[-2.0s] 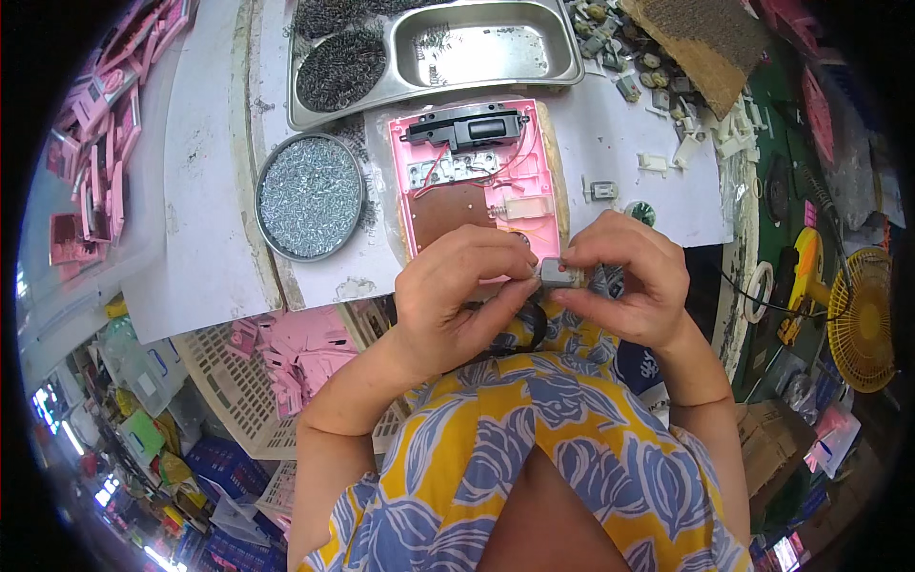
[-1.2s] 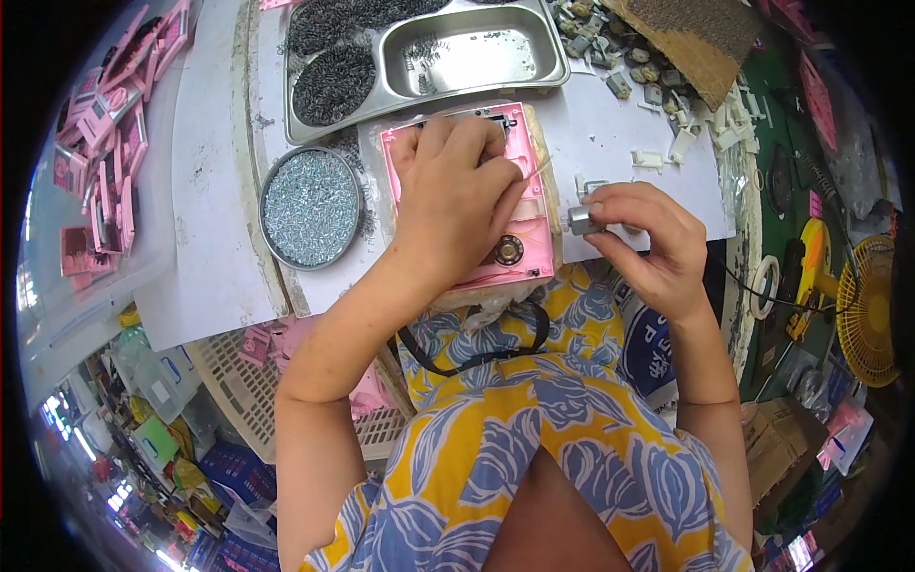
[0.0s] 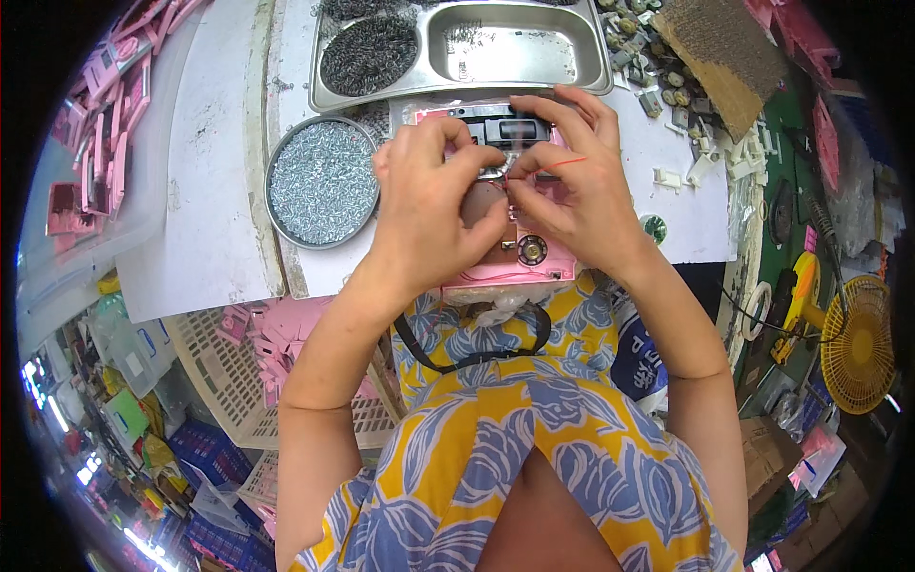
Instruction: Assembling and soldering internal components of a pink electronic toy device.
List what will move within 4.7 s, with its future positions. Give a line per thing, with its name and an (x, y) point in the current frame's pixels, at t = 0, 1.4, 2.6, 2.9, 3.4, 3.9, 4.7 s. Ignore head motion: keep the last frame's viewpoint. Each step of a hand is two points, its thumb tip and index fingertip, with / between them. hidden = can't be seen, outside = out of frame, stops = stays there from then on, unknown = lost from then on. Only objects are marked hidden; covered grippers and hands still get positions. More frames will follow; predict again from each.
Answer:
black soldering iron: hidden (832, 167) (611, 156) (605, 154) (699, 228) (672, 259) (678, 250)
left hand: (500, 199)/(495, 167) (504, 200)/(513, 195) (535, 189)/(532, 186) (532, 192)/(530, 192) (540, 178)/(530, 163) stops
right hand: (524, 182)/(528, 175) (585, 222)/(588, 205) (561, 188)/(573, 114) (550, 191)/(566, 118) (662, 221)/(686, 200) (632, 255)/(647, 227) (648, 247)/(662, 219)

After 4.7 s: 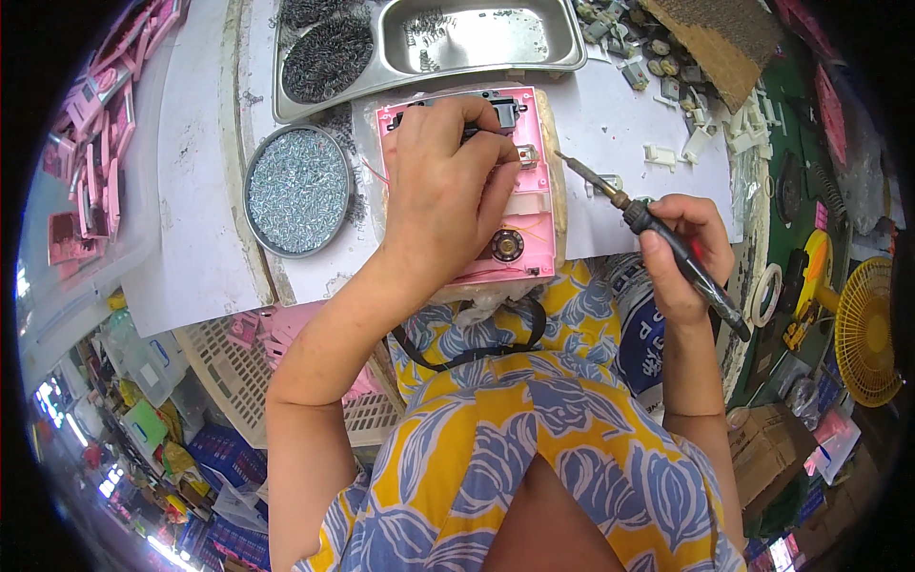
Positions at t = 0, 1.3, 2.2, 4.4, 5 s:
black soldering iron: (663, 239) (639, 231) (647, 234) (526, 115) (510, 113)
left hand: (509, 169)/(503, 153) (511, 165)/(505, 154) (510, 165)/(505, 152) (456, 161)/(459, 153) (451, 155)/(459, 159)
right hand: (638, 234)/(653, 202) (610, 232)/(626, 203) (618, 235)/(633, 205) (487, 150)/(481, 63) (471, 144)/(467, 63)

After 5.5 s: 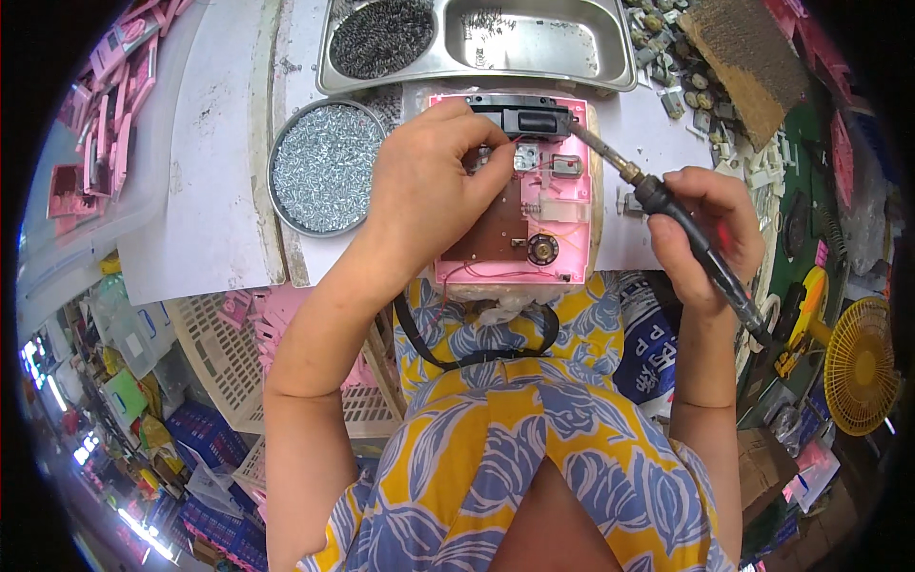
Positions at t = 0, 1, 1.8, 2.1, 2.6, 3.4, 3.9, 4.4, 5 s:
black soldering iron: (678, 219) (644, 225) (647, 215) (647, 210) (695, 228) (728, 229) (735, 223) (597, 201) (670, 301)
left hand: (503, 151)/(493, 146) (506, 149)/(496, 146) (511, 148)/(494, 149) (511, 145)/(494, 149) (509, 145)/(493, 152) (555, 261)/(555, 246) (542, 235)/(548, 222) (533, 223)/(531, 216) (532, 242)/(535, 225)
right hand: (646, 223)/(667, 179) (608, 220)/(621, 189) (607, 208)/(615, 179) (609, 205)/(615, 172) (672, 234)/(690, 199) (713, 234)/(732, 198) (712, 252)/(742, 201) (569, 224)/(577, 166) (650, 304)/(652, 276)

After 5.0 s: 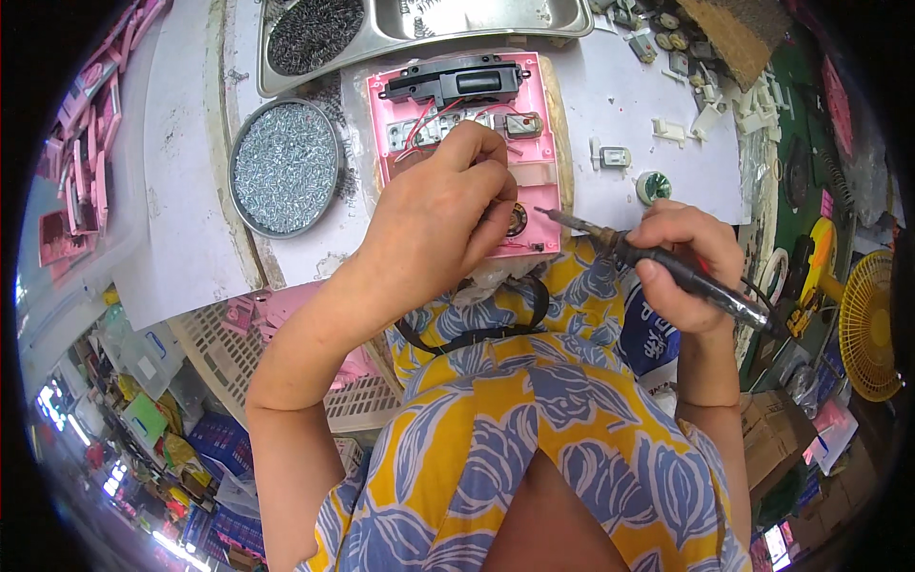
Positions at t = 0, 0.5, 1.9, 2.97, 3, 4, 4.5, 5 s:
black soldering iron: (661, 263) (648, 259) (654, 264) hidden hidden hidden (862, 199) (862, 199)
left hand: (500, 212)/(500, 194) (500, 212)/(502, 194) (515, 220)/(523, 211) (488, 220)/(496, 198) (499, 217)/(507, 191) (461, 154)/(460, 138) (460, 159)/(468, 133) (447, 265)/(488, 176)
right hand: (637, 268)/(637, 236) (619, 269)/(619, 239) (625, 267)/(620, 238) (853, 224)/(848, 209) (855, 243)/(846, 221) (531, 124)/(562, 125) (515, 148)/(523, 143) unknown

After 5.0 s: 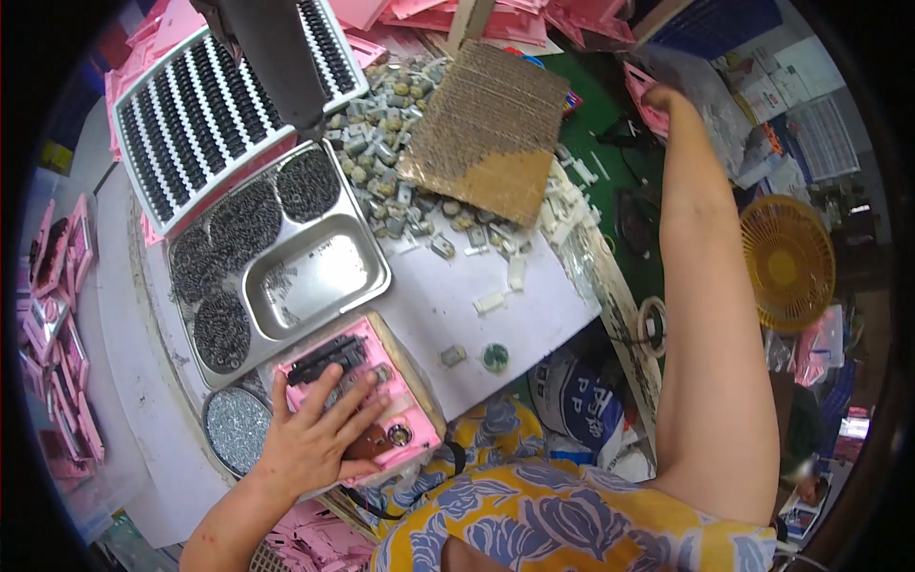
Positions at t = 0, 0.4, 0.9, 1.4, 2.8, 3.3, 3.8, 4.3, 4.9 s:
pink plastic cover panel: (645, 97) (646, 98) (613, 130) (534, 206) (349, 406) (345, 398) (352, 394) stops
gray electric screwdriver: (274, 54) hidden hidden hidden hidden hidden hidden hidden (645, 339)
left hand: (376, 468)/(375, 401) (371, 464)/(374, 396) (392, 462)/(386, 386) (402, 469)/(409, 408) (343, 455)/(311, 414) (372, 468)/(321, 438) (263, 442)/(251, 437) (255, 421)/(247, 423) (403, 467)/(387, 468)

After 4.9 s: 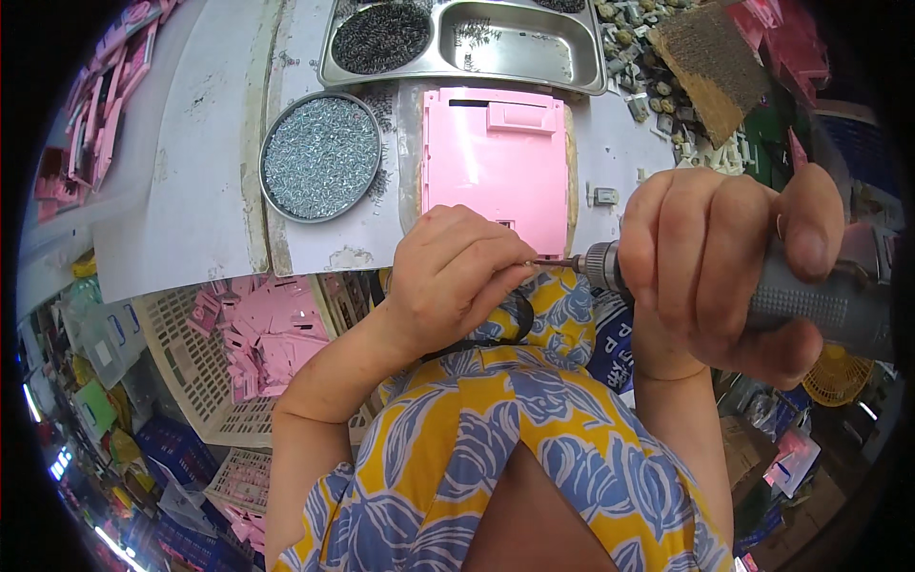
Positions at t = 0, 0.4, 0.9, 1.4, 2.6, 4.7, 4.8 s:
gray electric screwdriver: (765, 290) (747, 278) (722, 286) (759, 292) (778, 192) (732, 93) (714, 79)
left hand: (524, 270)/(522, 255) (530, 270)/(526, 256) (535, 240)/(499, 247) (548, 265)/(547, 256) (322, 129)/(307, 141) (502, 187)/(500, 175) (502, 185)/(499, 173)
right hand: (798, 401)/(822, 250) (767, 389)/(748, 226) (621, 293)/(642, 248) (750, 352)/(732, 261) (784, 212)/(751, 125) (717, 70)/(668, 25) (724, 93)/(662, 34)

